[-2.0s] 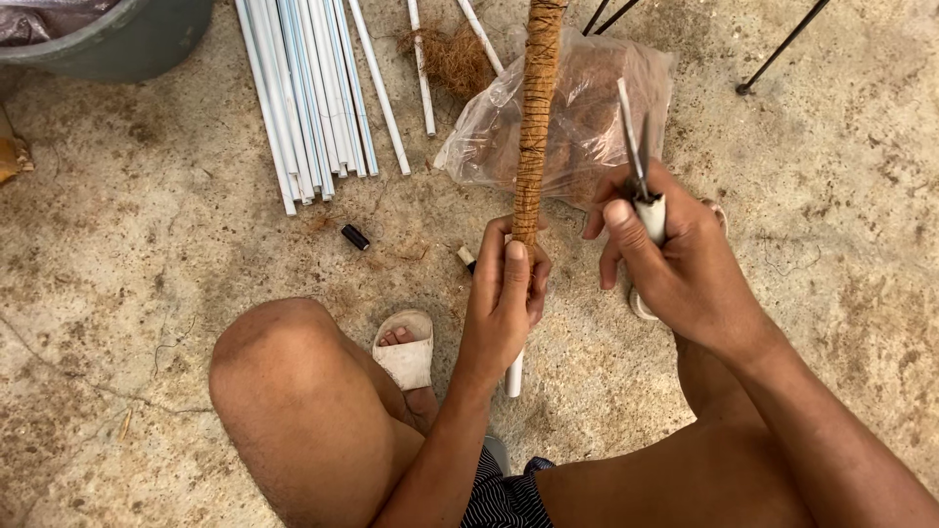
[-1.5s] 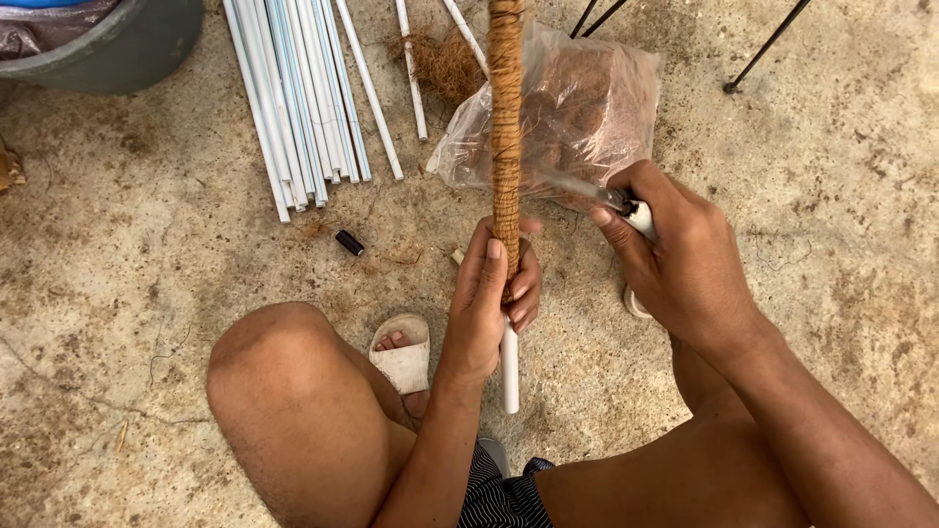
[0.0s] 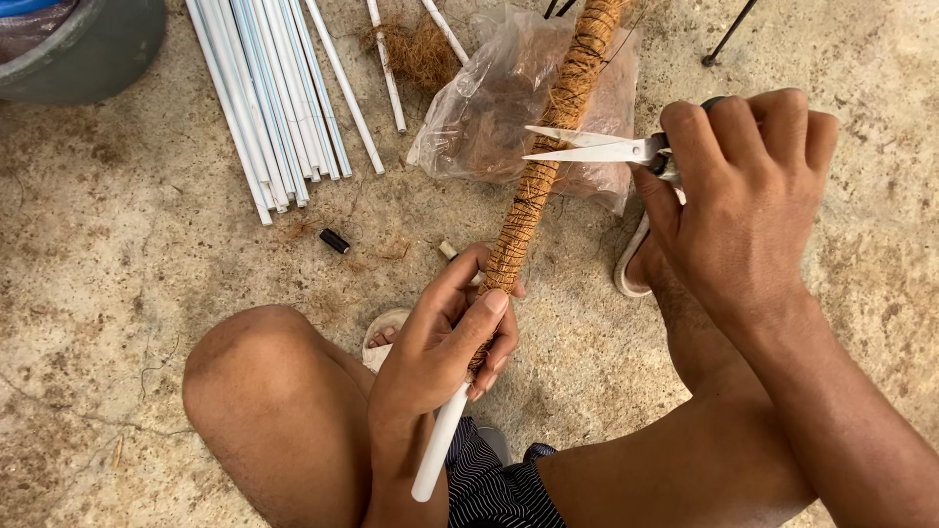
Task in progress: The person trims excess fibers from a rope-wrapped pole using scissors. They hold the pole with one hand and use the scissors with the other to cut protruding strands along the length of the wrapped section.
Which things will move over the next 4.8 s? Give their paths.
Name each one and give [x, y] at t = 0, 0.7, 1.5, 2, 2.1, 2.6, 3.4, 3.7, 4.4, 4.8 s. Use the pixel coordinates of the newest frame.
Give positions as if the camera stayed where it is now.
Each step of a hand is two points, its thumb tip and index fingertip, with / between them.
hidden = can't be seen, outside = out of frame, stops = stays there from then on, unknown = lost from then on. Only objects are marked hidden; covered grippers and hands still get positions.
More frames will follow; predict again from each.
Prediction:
fiber-wrapped white pole: [521, 223] [534, 243] [508, 224] [519, 243] [521, 242] [525, 245] [527, 246] [512, 238] [523, 231] [521, 232]
scissors with black and white handles: [640, 150] [661, 164] [699, 138] [654, 155] [648, 158] [638, 166] [623, 178] [654, 161] [646, 149] [627, 161]
left hand: [500, 295]/[523, 289] [510, 306]/[541, 295] [493, 273]/[540, 239] [493, 258]/[547, 261] [494, 258]/[548, 262] [497, 260]/[554, 260] [501, 255]/[552, 258] [489, 244]/[544, 246] [501, 254]/[552, 260] [502, 254]/[552, 260]
right hand: [646, 166]/[681, 147] [697, 148]/[713, 163] [716, 141]/[733, 131] [665, 145]/[677, 134] [651, 147]/[671, 133] [630, 158]/[657, 139] [621, 151]/[663, 157] [690, 146]/[683, 145] [649, 145]/[666, 121] [626, 165]/[653, 126]

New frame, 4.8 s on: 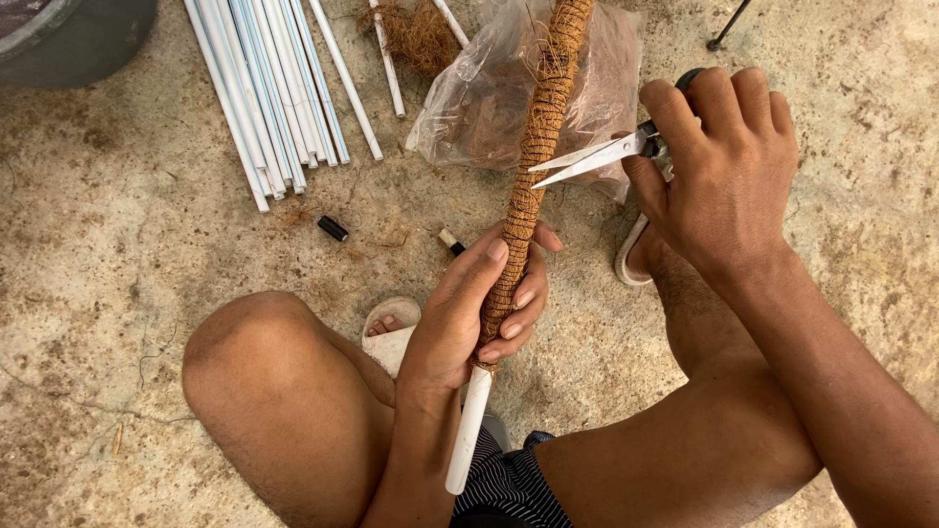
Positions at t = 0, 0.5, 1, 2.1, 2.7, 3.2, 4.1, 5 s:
fiber-wrapped white pole: [521, 220] [519, 228] [516, 228] [491, 218] [462, 187] [453, 190] [443, 181] [455, 182]
scissors with black and white handles: [629, 145] [609, 167] [639, 147] [617, 188] [539, 223] [507, 230] [497, 220] [496, 198]
left hand: [502, 243]/[552, 249] [504, 244]/[551, 252] [496, 242]/[548, 250] [472, 227]/[535, 209] [508, 242]/[505, 202] [505, 229]/[504, 232] [499, 225]/[503, 238] [527, 233]/[517, 238]
right hand: [628, 149]/[657, 109] [616, 140]/[653, 143] [636, 130]/[666, 108] [628, 151]/[636, 138] [540, 236]/[563, 224] [537, 262]/[528, 279] [550, 241]/[549, 239] [556, 187]/[555, 223]

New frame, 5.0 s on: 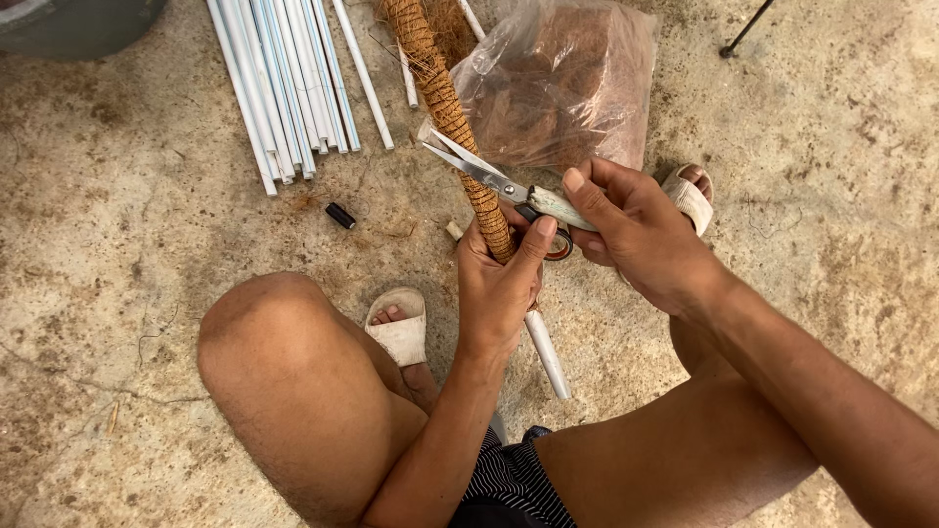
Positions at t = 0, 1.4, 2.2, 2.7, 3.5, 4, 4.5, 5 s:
fiber-wrapped white pole: [472, 173] [463, 178] [443, 178] [454, 176] [481, 162] [468, 173] [481, 167] [493, 168]
left hand: [542, 227]/[531, 232] [510, 217]/[523, 218] [512, 213]/[504, 205] [511, 205]/[512, 182] [533, 212]/[533, 181] [520, 211]/[519, 177] [536, 215]/[530, 179] [542, 217]/[534, 174]
right hand: [573, 183]/[569, 219] [543, 204]/[560, 198] [553, 220]/[568, 253] [539, 217]/[545, 214] [559, 194]/[567, 232] [543, 210]/[553, 211] [563, 188]/[553, 217] [558, 198]/[559, 222]

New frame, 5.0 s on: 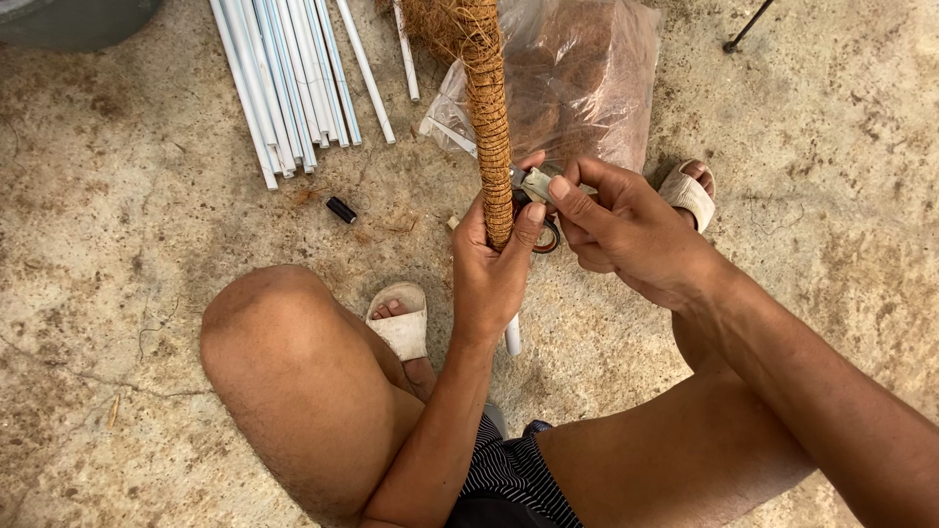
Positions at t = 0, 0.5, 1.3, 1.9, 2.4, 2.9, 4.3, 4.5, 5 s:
fiber-wrapped white pole: [493, 158] [474, 172] [537, 167] [438, 174] [496, 180] [557, 175] [554, 180] stops
scissors with black and white handles: [519, 177] [506, 166] [556, 179] [590, 220] [593, 249] [612, 232] [626, 217] [622, 221] [693, 194]
left hand: [542, 209]/[534, 165] [529, 209]/[528, 167] [554, 234]/[566, 211] [435, 207]/[474, 167] [483, 224]/[524, 184] [518, 252]/[535, 205] [510, 243]/[530, 194] [515, 242]/[530, 203] [506, 249]/[530, 217]
right hand: [559, 190]/[560, 214] [539, 204]/[549, 177] [565, 225]/[568, 190] [584, 289]/[603, 299] [600, 279]/[633, 259] [638, 264]/[669, 243] [646, 252]/[686, 230] [655, 241]/[685, 239] [683, 248]/[768, 224]

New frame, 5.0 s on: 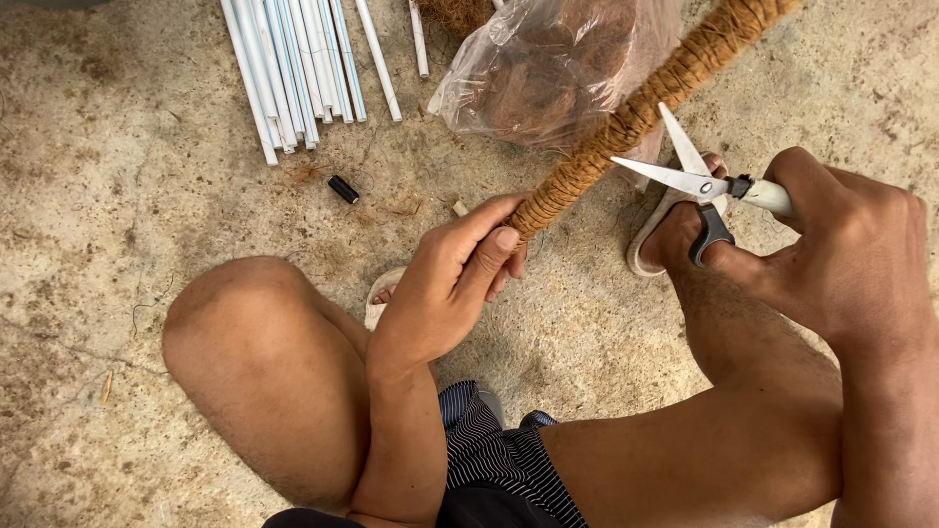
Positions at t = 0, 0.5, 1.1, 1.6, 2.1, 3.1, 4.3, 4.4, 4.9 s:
fiber-wrapped white pole: [572, 176] [592, 172] [594, 179] [610, 193] [609, 191] [610, 181] [591, 176] stops
scissors with black and white handles: [709, 188] [714, 220] [709, 234] [687, 232] [685, 218] [685, 210] [688, 205] [684, 203] [693, 203]
left hand: [516, 239]/[541, 207] [491, 223]/[513, 195] [499, 231]/[517, 197] [510, 244]/[526, 212] [510, 242]/[530, 212] [524, 238]/[528, 193] [515, 229]/[534, 195] stops
right hand: [696, 244]/[786, 220] [716, 265]/[806, 251] [717, 276]/[797, 267] [705, 272]/[764, 260] [707, 260]/[766, 240] [725, 237]/[768, 243] [706, 246]/[773, 238] [706, 247]/[770, 240] [725, 240]/[777, 237]

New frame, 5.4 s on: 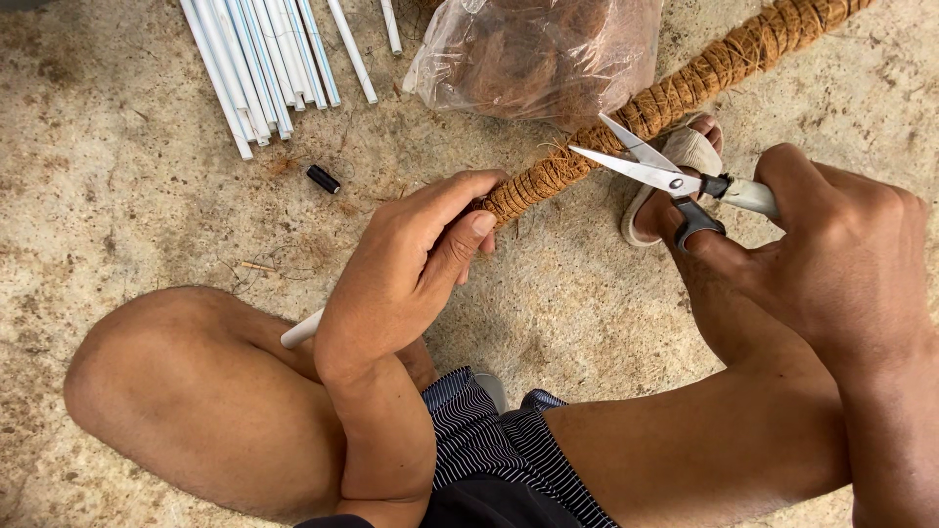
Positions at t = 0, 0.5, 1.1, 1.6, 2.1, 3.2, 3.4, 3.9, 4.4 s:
fiber-wrapped white pole: [572, 161] [581, 163] [587, 166] [582, 168] [543, 158] [541, 157] [537, 157] [528, 159] [537, 169]
scissors with black and white handles: [679, 185] [682, 172] [673, 185] [674, 173] [720, 170] [667, 192] [656, 197] [652, 202] [646, 191]
left hand: [495, 220]/[512, 181] [499, 221]/[517, 186] [503, 226]/[521, 189] [506, 226]/[520, 187] [505, 224]/[512, 200] [501, 217]/[504, 175] [501, 219]/[503, 174] [503, 214]/[501, 167] [523, 224]/[514, 179]
right hand: [706, 223]/[770, 207] [725, 205]/[781, 207] [685, 233]/[772, 214] [716, 200]/[771, 196] [719, 212]/[801, 206] [694, 237]/[759, 216] [689, 254]/[748, 223] [691, 254]/[732, 221] [687, 233]/[727, 224]

